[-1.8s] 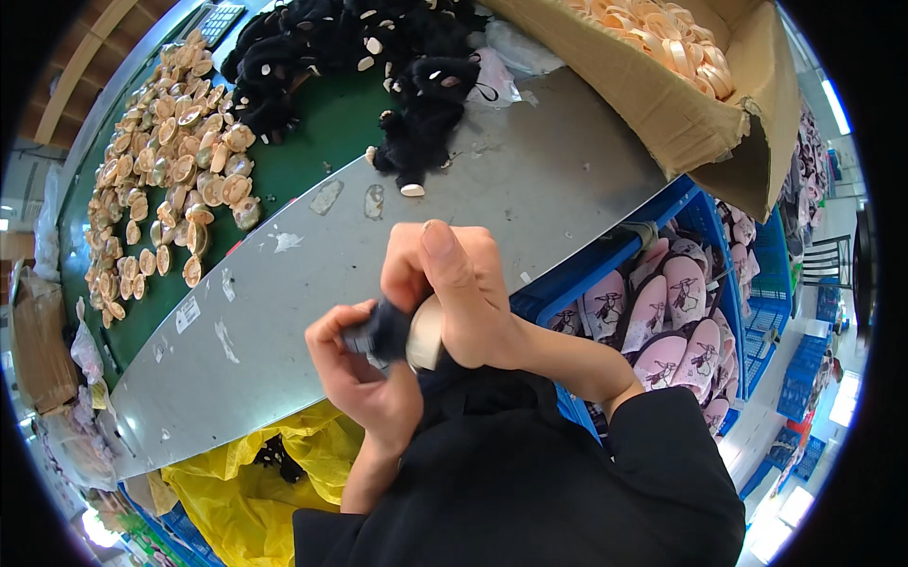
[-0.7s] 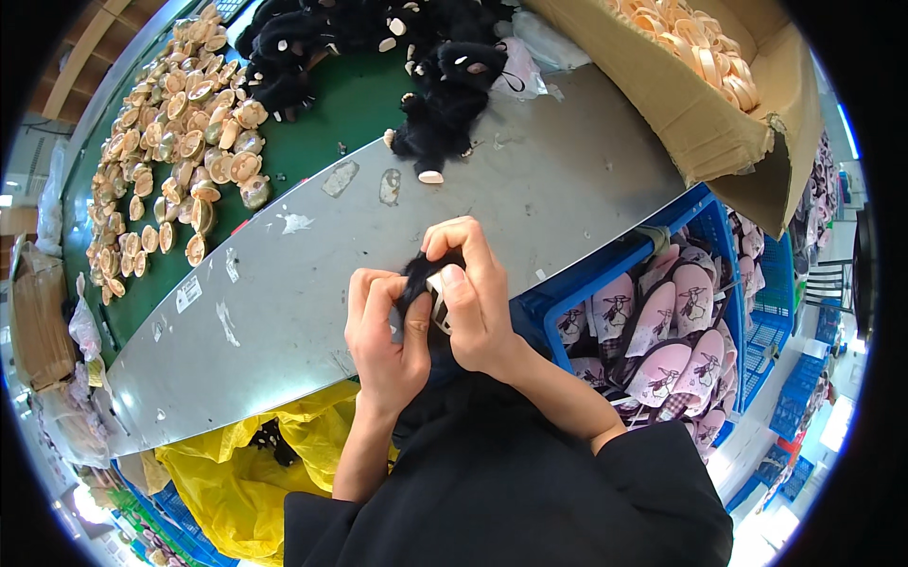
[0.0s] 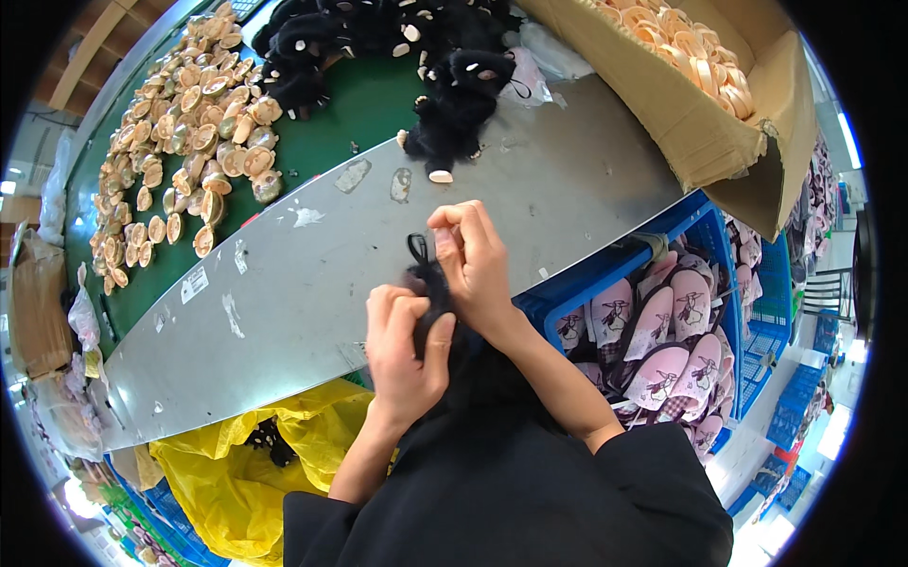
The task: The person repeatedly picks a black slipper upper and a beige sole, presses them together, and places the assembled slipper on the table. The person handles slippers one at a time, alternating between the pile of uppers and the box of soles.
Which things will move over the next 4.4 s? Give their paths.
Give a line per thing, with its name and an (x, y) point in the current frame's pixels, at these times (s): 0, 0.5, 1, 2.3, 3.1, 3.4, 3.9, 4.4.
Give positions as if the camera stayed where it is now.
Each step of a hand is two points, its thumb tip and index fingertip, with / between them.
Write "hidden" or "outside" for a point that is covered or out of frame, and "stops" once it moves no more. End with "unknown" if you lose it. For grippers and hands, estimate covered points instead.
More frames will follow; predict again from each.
black plush toy: (430, 301) (269, 503) hidden hidden hidden hidden hidden hidden
black plush toy: (478, 72) (478, 72) (478, 72) (478, 72) (388, 107) (348, 129) (457, 268) (459, 321)
black plush toy: (445, 132) (445, 132) (445, 132) (445, 132) (377, 171) (383, 178) stops
gold domed face piece: hidden hidden hidden (388, 248) (522, 255) (545, 258) (524, 277) (515, 368)
left hand: (440, 320)/(423, 317) (237, 483)/(230, 492) (174, 230)/(140, 231) (357, 236)/(353, 197) (366, 114)/(385, 73) (336, 148)/(335, 113) (408, 302)/(385, 238) (453, 345)/(447, 306)
right hand: (443, 231)/(439, 224) (444, 236)/(442, 241) (442, 240)/(441, 246) (401, 269)/(380, 246) (511, 244)/(510, 228) (523, 248)/(520, 225) (475, 271)/(485, 268) (476, 359)/(480, 327)

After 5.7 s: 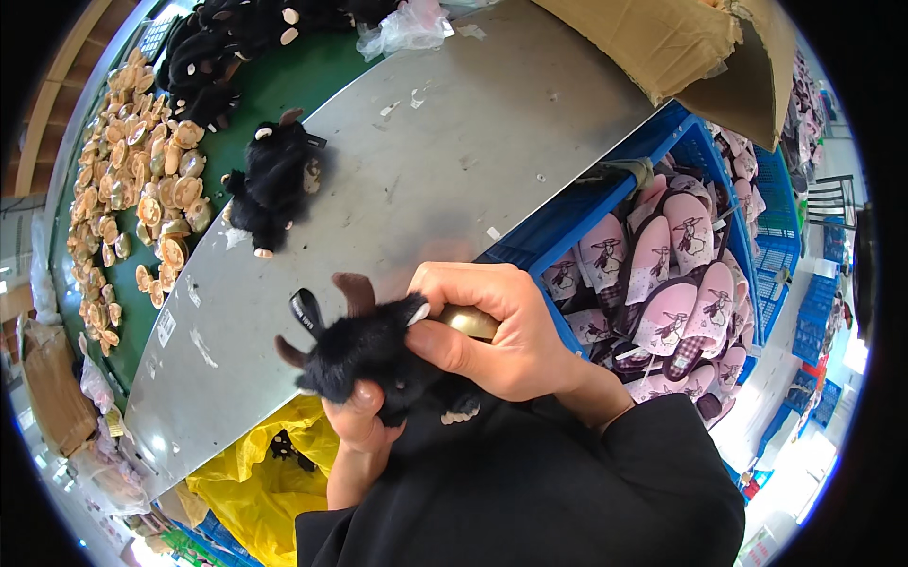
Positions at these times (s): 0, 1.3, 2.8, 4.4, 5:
black plush toy: (380, 361) (369, 335) (395, 327) (397, 321) (399, 348)
gold domed face piece: (468, 322) (447, 317) (433, 279) (437, 311) (443, 353)
left hand: (373, 391)/(373, 298) (373, 331)/(365, 300) (415, 363)/(408, 317) (412, 326)/(389, 305) (402, 355)/(398, 327)
right hand: (407, 342)/(429, 335) (409, 331)/(412, 280) (402, 298)/(411, 263) (456, 327)/(416, 259) (467, 371)/(407, 306)

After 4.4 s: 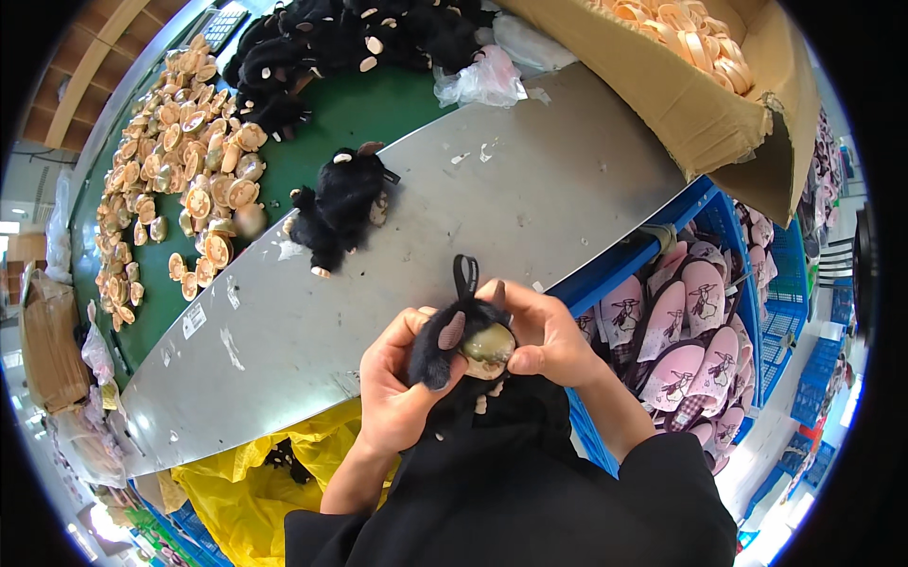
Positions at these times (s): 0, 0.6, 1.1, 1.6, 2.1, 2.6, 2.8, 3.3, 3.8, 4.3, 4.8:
black plush toy: (454, 354) (455, 376) (484, 417) (478, 421) (452, 397) (447, 345) (440, 325) (407, 325) (400, 332) (409, 376) (404, 345)
gold domed face piece: (487, 349) (489, 386) hidden hidden hidden hidden hidden hidden hidden hidden hidden
beige plastic backing cap: hidden hidden hidden hidden hidden hidden hidden hidden (606, 31) (427, 340) (456, 353)
left hand: (463, 360)/(445, 339) (454, 384)/(453, 360) (457, 414)/(470, 387) (471, 440)/(453, 431) (458, 391)/(429, 397) (438, 396)/(395, 316) (444, 365)/(402, 287) (404, 352)/(354, 291) (398, 358)/(374, 317) (442, 377)/(422, 353) (414, 364)/(401, 341)
right hand: (505, 364)/(470, 301) (510, 403)/(456, 341) (491, 441)/(498, 403) (486, 449)/(500, 425) (463, 414)/(483, 393) (470, 358)/(472, 346) (469, 348)/(463, 342) (663, 22)/(680, 20) (642, 34)/(633, 49) (439, 395)/(434, 368) (472, 346)/(467, 339)

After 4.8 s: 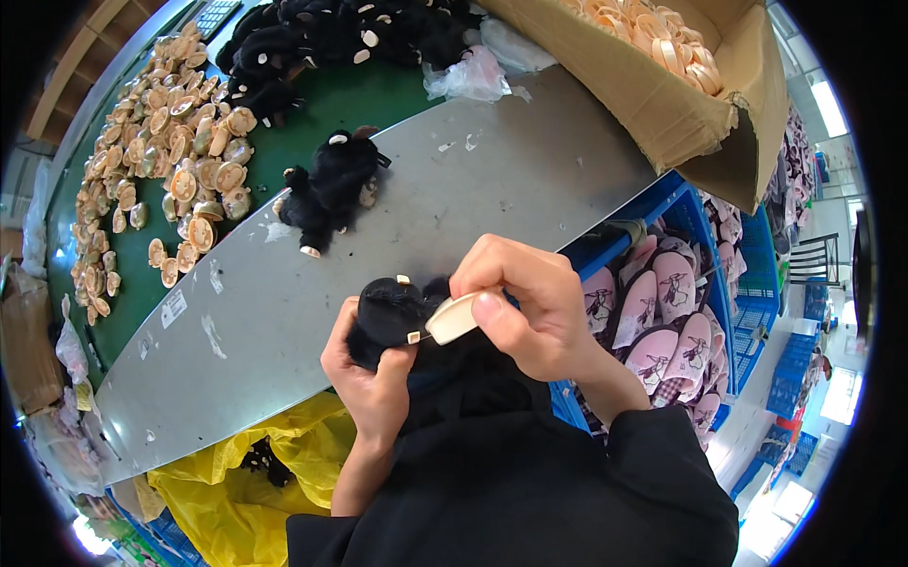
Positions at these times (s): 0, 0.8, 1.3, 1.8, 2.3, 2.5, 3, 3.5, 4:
black plush toy: (397, 320) (408, 327) (410, 360) (403, 352) (402, 299) (385, 290) (409, 297) (348, 348) (245, 473)
beige plastic backing cap: (457, 318) (478, 295) (426, 349) (438, 351) (434, 314) (421, 305) hidden hidden hidden
left hand: (407, 339)/(394, 317) (418, 345)/(414, 318) (447, 360)/(432, 330) (438, 346)/(393, 318) (379, 326)/(389, 304) (395, 319)/(382, 323) (417, 314)/(407, 315) (325, 376)/(323, 386) (169, 371)/(164, 372)
right hand: (472, 309)/(466, 304) (466, 266)/(427, 229) (391, 269)/(429, 286) (411, 282)/(438, 316) (404, 330)/(453, 306) (392, 304)/(450, 299) (428, 282)/(413, 265) (366, 274)/(365, 264) (421, 235)/(414, 248)

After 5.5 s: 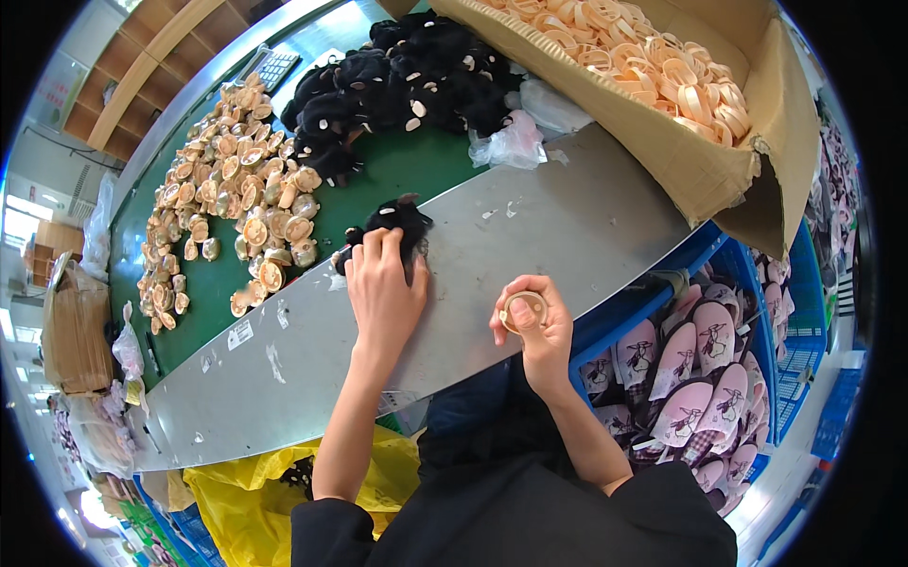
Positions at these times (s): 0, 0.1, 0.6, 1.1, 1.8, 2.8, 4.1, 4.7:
black plush toy: (390, 234) (390, 231) (449, 338) (450, 364) (469, 348) (446, 373) (452, 391) (441, 410)
gold domed face piece: (524, 312) (527, 310) (514, 328) (509, 346) (514, 347) (507, 361) (517, 376) (513, 379)
left hand: (413, 259)/(398, 236) (407, 254)/(393, 234) (423, 335)/(422, 322) (421, 348)/(428, 335) (421, 357)/(418, 340) (444, 379)/(424, 343) (430, 379)/(438, 353) (367, 396)/(389, 356)
right hand: (521, 297)/(511, 287) (521, 297)/(512, 287) (478, 345)/(481, 302) (494, 364)/(467, 316) (483, 335)/(483, 334) (472, 360)/(471, 354) (473, 380)/(471, 363) (468, 382)/(480, 392)

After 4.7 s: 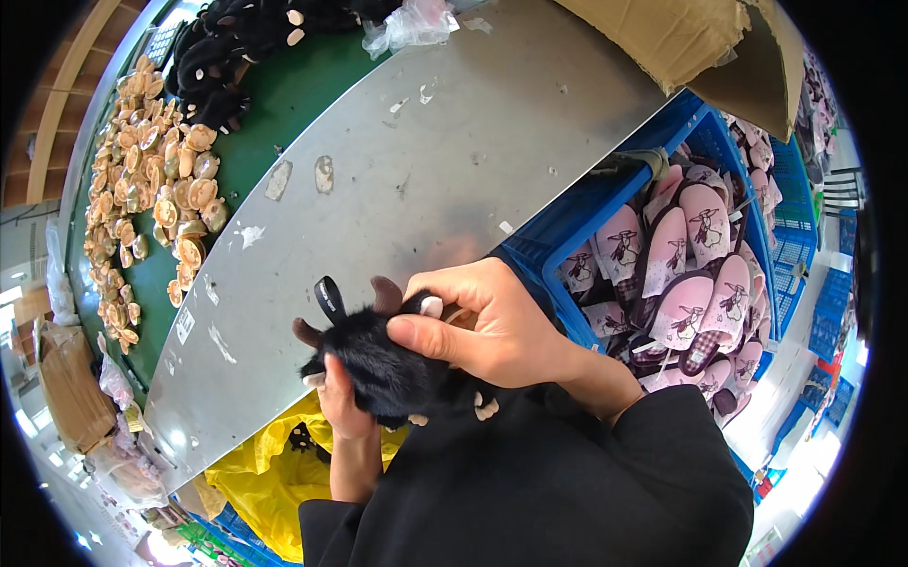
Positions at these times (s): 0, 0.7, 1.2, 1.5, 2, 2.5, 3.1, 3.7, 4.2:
black plush toy: (386, 364) (380, 358) (388, 365) (386, 363) (355, 325) (374, 331) (354, 311) (403, 329) (400, 333)
gold domed face piece: (458, 316) (463, 321) (468, 321) (461, 328) (470, 311) (447, 317) (401, 307) (456, 296) (429, 276)
left hand: (304, 363)/(321, 307) (381, 383)/(374, 309) (393, 414)/(384, 320) (424, 410)/(391, 316) (371, 315)/(349, 273) (384, 327)/(373, 290) (376, 322)/(372, 303) (389, 321)/(400, 299) (389, 371)/(407, 297)
right hand: (394, 333)/(421, 338) (396, 332)/(409, 334) (404, 328)/(424, 329) (401, 330)/(422, 318) (441, 321)/(435, 271) (411, 329)/(409, 288) (384, 347)/(362, 291) (416, 321)/(428, 279) (411, 280)/(405, 270)

